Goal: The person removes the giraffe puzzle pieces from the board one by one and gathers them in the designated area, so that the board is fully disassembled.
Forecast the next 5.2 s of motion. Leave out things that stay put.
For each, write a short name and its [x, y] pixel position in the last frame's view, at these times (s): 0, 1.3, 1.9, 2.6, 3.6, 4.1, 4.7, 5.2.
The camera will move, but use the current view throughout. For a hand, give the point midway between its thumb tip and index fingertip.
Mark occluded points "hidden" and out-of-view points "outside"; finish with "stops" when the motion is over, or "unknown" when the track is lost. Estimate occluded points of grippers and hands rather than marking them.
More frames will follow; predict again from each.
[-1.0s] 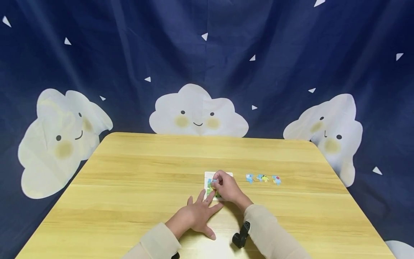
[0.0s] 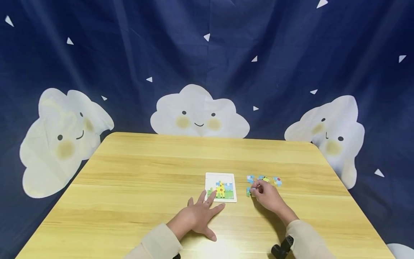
yellow and blue giraffe body puzzle piece: [221, 186] [221, 186] [221, 186] [218, 187] [218, 185] [219, 184] [222, 182] [231, 180]
right hand: [251, 191] [253, 183] [226, 181] [218, 185] [219, 184] [219, 184] [221, 182] [229, 178]

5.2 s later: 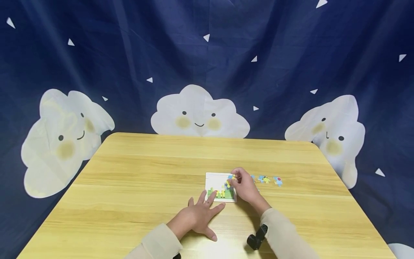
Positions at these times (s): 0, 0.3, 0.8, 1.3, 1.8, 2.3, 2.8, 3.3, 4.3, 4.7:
yellow and blue giraffe body puzzle piece: [231, 180] [248, 179] [266, 191] stops
right hand: [229, 178] [246, 177] [265, 187] [267, 188] [267, 187] [253, 182] [233, 186] [225, 186] stops

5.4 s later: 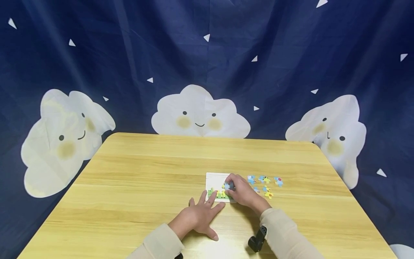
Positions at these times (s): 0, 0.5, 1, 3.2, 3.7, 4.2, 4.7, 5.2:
light blue puzzle piece with green edge: [228, 186] [229, 186] [235, 184] [283, 191] stops
right hand: [224, 189] [224, 188] [233, 183] [283, 190] [282, 191] [274, 183] [243, 183] [219, 188]

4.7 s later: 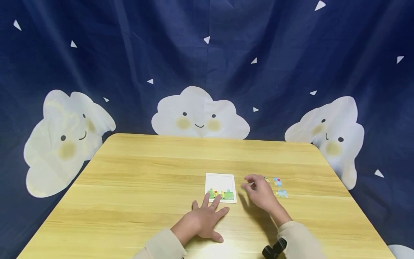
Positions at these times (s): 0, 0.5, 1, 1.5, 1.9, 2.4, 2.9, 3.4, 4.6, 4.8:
green corner puzzle piece with yellow detail: [212, 194] [212, 194] [211, 194] [211, 194] [211, 193] [211, 192] [236, 192] [253, 205] hidden hidden
right hand: [243, 183] [218, 188] [212, 191] [212, 191] [213, 191] [212, 189] [236, 187] [252, 200] [234, 194] [225, 192]

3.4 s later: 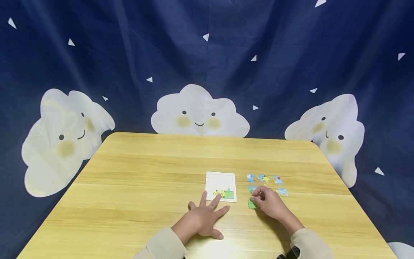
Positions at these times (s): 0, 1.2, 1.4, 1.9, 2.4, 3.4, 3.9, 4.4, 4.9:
green and yellow giraffe legs puzzle piece: [221, 194] [221, 194] [221, 194] [221, 194] [219, 194] [218, 194] [219, 193] [220, 191] [226, 187]
right hand: [252, 199] [233, 193] [225, 191] [219, 192] [218, 194] [217, 196] [216, 195] [218, 193] [225, 187]

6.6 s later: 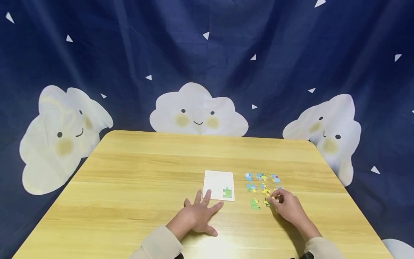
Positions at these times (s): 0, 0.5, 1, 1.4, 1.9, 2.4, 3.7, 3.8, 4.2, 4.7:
green corner puzzle piece with blue tab: [227, 193] [227, 193] [227, 193] [227, 193] [227, 193] [228, 192] [229, 191] [230, 190] [240, 188] [259, 188]
right hand: [269, 200] [271, 201] [267, 196] [257, 189] [239, 186] [226, 191] [227, 190] [228, 189] [238, 187] [257, 185]

